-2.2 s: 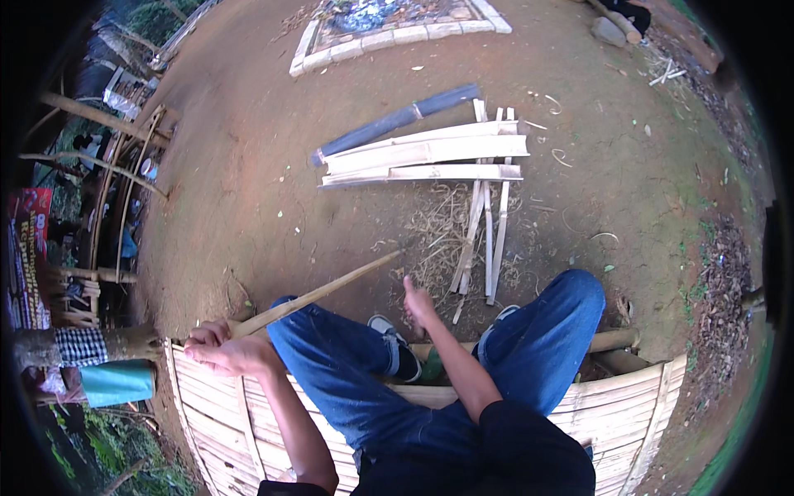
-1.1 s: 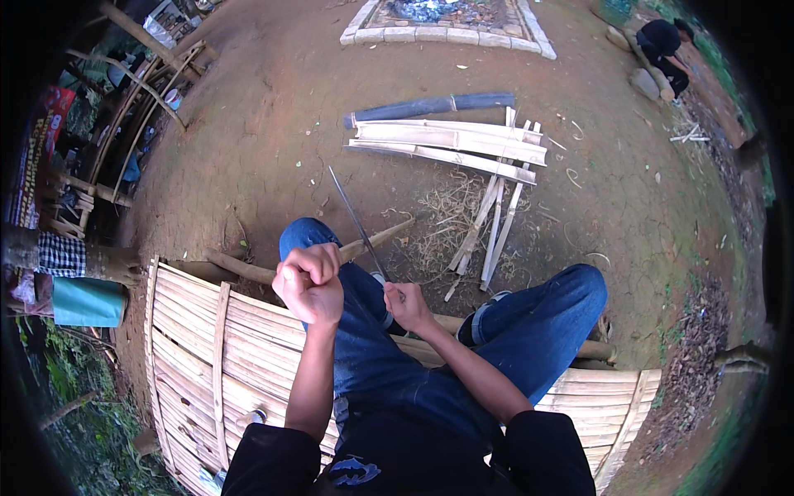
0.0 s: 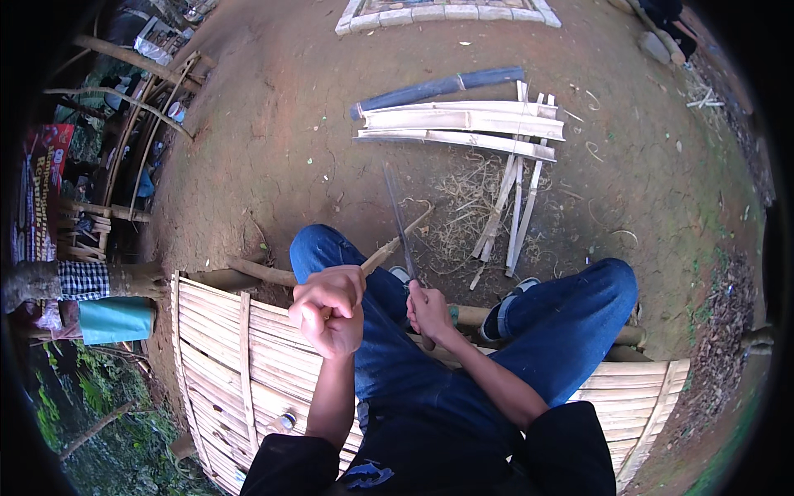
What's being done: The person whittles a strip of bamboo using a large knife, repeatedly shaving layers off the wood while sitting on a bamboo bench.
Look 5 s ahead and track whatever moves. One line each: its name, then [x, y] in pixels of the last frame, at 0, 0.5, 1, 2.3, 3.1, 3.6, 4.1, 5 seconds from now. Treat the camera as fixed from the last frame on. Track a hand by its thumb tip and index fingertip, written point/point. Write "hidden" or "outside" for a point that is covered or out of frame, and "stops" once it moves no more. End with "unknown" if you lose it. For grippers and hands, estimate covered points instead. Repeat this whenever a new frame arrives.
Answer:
tapered bamboo strip: [377, 258] [371, 250] [388, 258] [362, 252] [378, 258] [362, 250] [385, 261] [411, 244]
large knife: [403, 238] [377, 235] [372, 232] [367, 238] [396, 229] [392, 233] [395, 231] [405, 220]
left hand: [294, 306]/[343, 312] [283, 300]/[334, 304] [307, 323]/[353, 328] [276, 301]/[292, 290] [308, 317]/[338, 304] [292, 304]/[326, 295] [320, 323]/[352, 317] [329, 317]/[354, 311]
right hand: [412, 281]/[412, 311] [399, 296]/[405, 322] [402, 293]/[411, 311] [392, 292]/[399, 309] [406, 280]/[409, 307] [396, 286]/[408, 302] [404, 289]/[412, 295] [402, 271]/[407, 279]

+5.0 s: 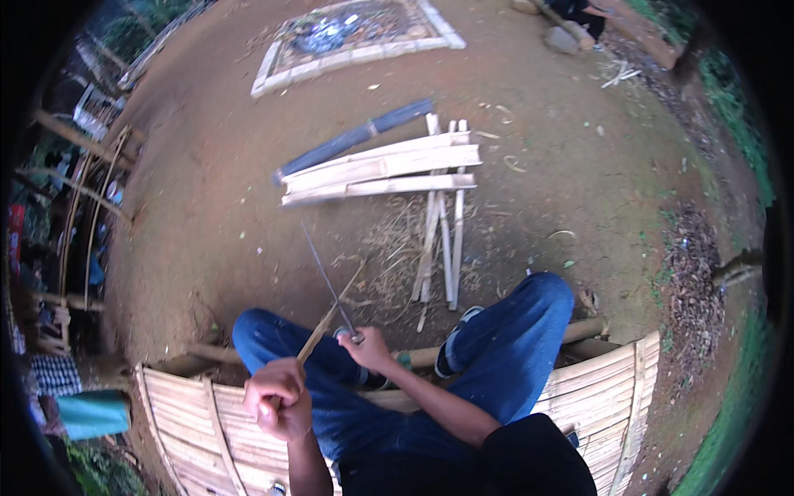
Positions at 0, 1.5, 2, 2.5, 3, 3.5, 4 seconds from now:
tapered bamboo strip: [318, 332] [315, 369] [300, 369] [357, 348] [363, 345] [368, 349] [369, 351]
large knife: [331, 288] [449, 282] [347, 279] [391, 268] [410, 259] [410, 256] [402, 256]
left hand: [262, 411]/[285, 398] [262, 438]/[290, 436] [257, 414]/[267, 399] [360, 430]/[364, 415] [377, 416]/[371, 413] [365, 457]/[328, 394] unknown
right hand: [339, 337]/[347, 343] [430, 273]/[428, 286] [342, 337]/[353, 345] [349, 340]/[365, 335] [357, 331]/[372, 325] [371, 327]/[372, 320] [361, 331]/[371, 326]

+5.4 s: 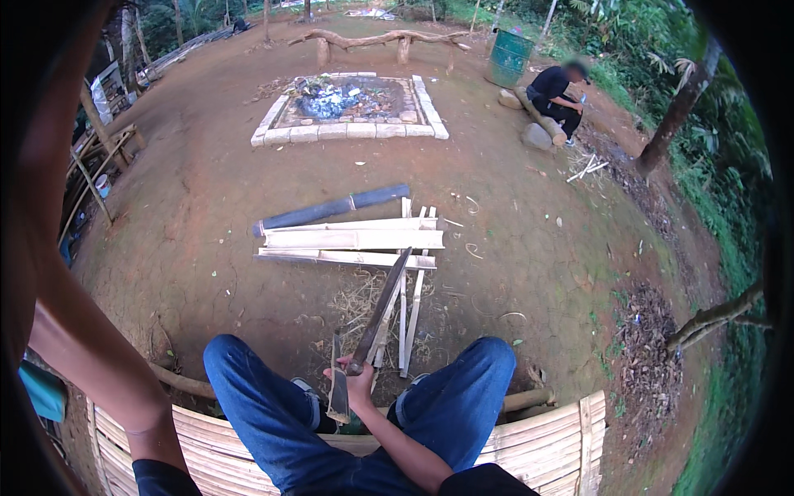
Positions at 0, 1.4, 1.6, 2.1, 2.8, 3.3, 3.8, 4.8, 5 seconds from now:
tapered bamboo strip: [339, 387] [275, 346] [270, 349] [277, 349] [309, 348] [276, 333] [248, 347] [262, 355] [266, 350]
large knife: [381, 310] [318, 331] [303, 340] [289, 353] [301, 352] [364, 356] [279, 353] [273, 361] [263, 363]
right hand: [324, 371]/[338, 365] [317, 392]/[318, 383] [318, 400]/[311, 404] [308, 409]/[307, 414] [320, 402]/[326, 415] [356, 424]/[353, 432] [292, 408]/[297, 418] [296, 410]/[303, 435] [292, 411]/[297, 436]

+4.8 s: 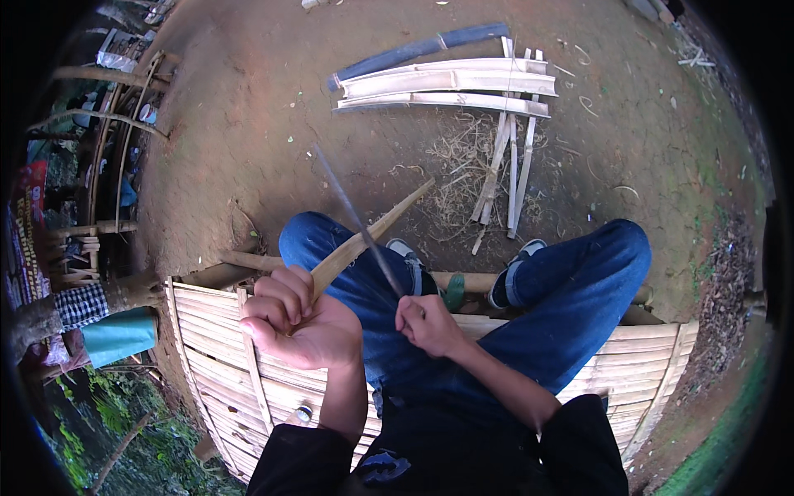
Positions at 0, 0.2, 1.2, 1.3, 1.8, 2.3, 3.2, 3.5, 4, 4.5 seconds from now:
tapered bamboo strip: [351, 249] [357, 243] [387, 259] [376, 249] [362, 256] [355, 253] [367, 243] [358, 235] [377, 238] [375, 221]
large knife: [367, 237] [354, 242] [369, 232] [373, 235] [311, 266] [353, 212] [336, 224] [378, 210] [413, 197] [383, 208]
left hand: [238, 322]/[289, 329] [242, 309]/[297, 321] [306, 331]/[348, 318] [276, 309]/[318, 301] [270, 313]/[300, 307] [257, 313]/[277, 304] [247, 295]/[272, 296] [223, 287]/[249, 286] [253, 300]/[278, 306] [228, 266]/[272, 274]
right hand: [398, 300]/[404, 327] [393, 305]/[398, 330] [409, 300]/[412, 322] [405, 290]/[409, 312] [373, 309]/[386, 313] [385, 270]/[395, 297] [380, 271]/[390, 278] [393, 255]/[400, 278] [417, 230]/[419, 262] [397, 256]/[401, 277]

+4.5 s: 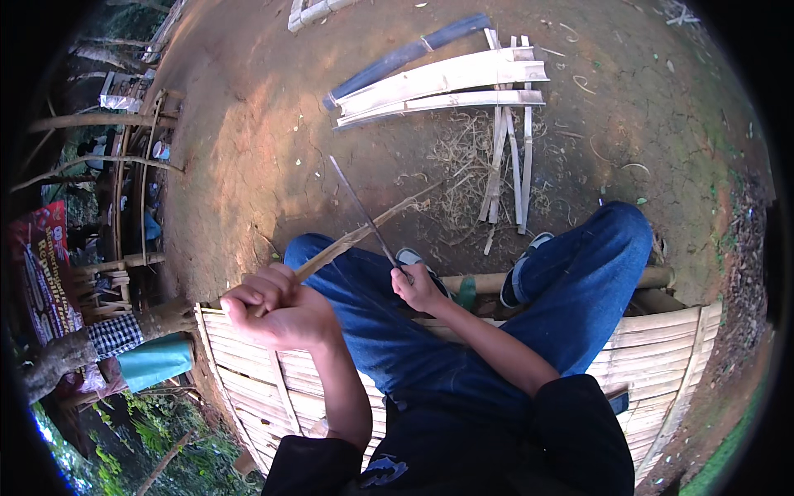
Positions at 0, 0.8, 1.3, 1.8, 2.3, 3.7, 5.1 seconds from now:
tapered bamboo strip: [335, 249] [339, 268] [326, 259] [329, 259] [334, 271] [310, 276] [283, 233]
large knife: [372, 226] [399, 223] [398, 229] [393, 261] [374, 216] [409, 239] [377, 286]
left hand: [218, 301]/[253, 304] [229, 333]/[272, 340] [217, 316]/[257, 325] [240, 321]/[283, 322] [275, 344]/[316, 341] [281, 317]/[322, 315] [183, 265]/[215, 265]
right hand: [390, 270]/[399, 288] [408, 247]/[414, 282] [407, 255]/[412, 281] [391, 275]/[403, 283] [394, 271]/[411, 275] [397, 280]/[412, 289] [375, 366]/[390, 360]

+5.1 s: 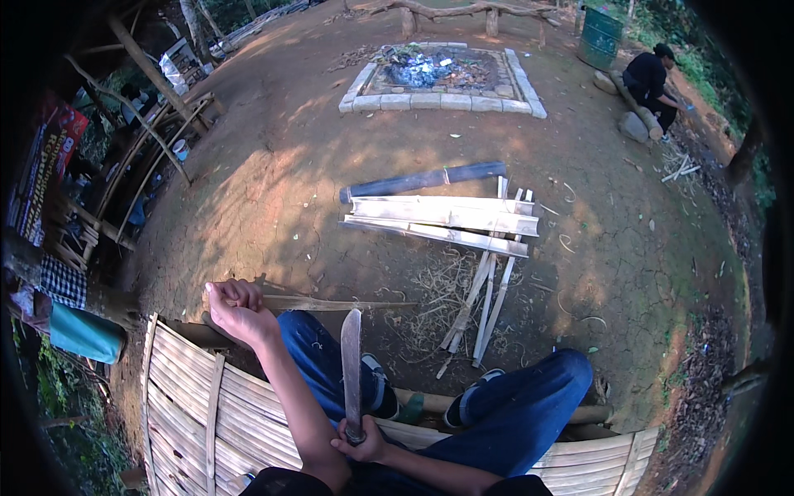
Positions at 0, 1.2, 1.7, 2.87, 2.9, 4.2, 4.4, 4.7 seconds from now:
tapered bamboo strip: [304, 304] [299, 290] [337, 345] [335, 341] [334, 342] [356, 346] [361, 349] [380, 345]
large knife: [352, 376] [377, 319] [328, 350] [332, 335] [329, 342] [392, 336] [375, 324] [384, 328]
left hand: [205, 284]/[233, 300] [209, 243]/[231, 258] [234, 364]/[273, 372] [231, 355]/[263, 369] [231, 356]/[263, 370] [255, 370]/[289, 380] [256, 376]/[292, 387] [254, 357]/[277, 379]
right hand: [331, 441]/[345, 441] [361, 380]/[375, 390] [350, 393]/[361, 403] [353, 377]/[359, 387] [353, 378]/[360, 386] [379, 365]/[382, 377] [367, 367]/[372, 382] [374, 364]/[379, 377]

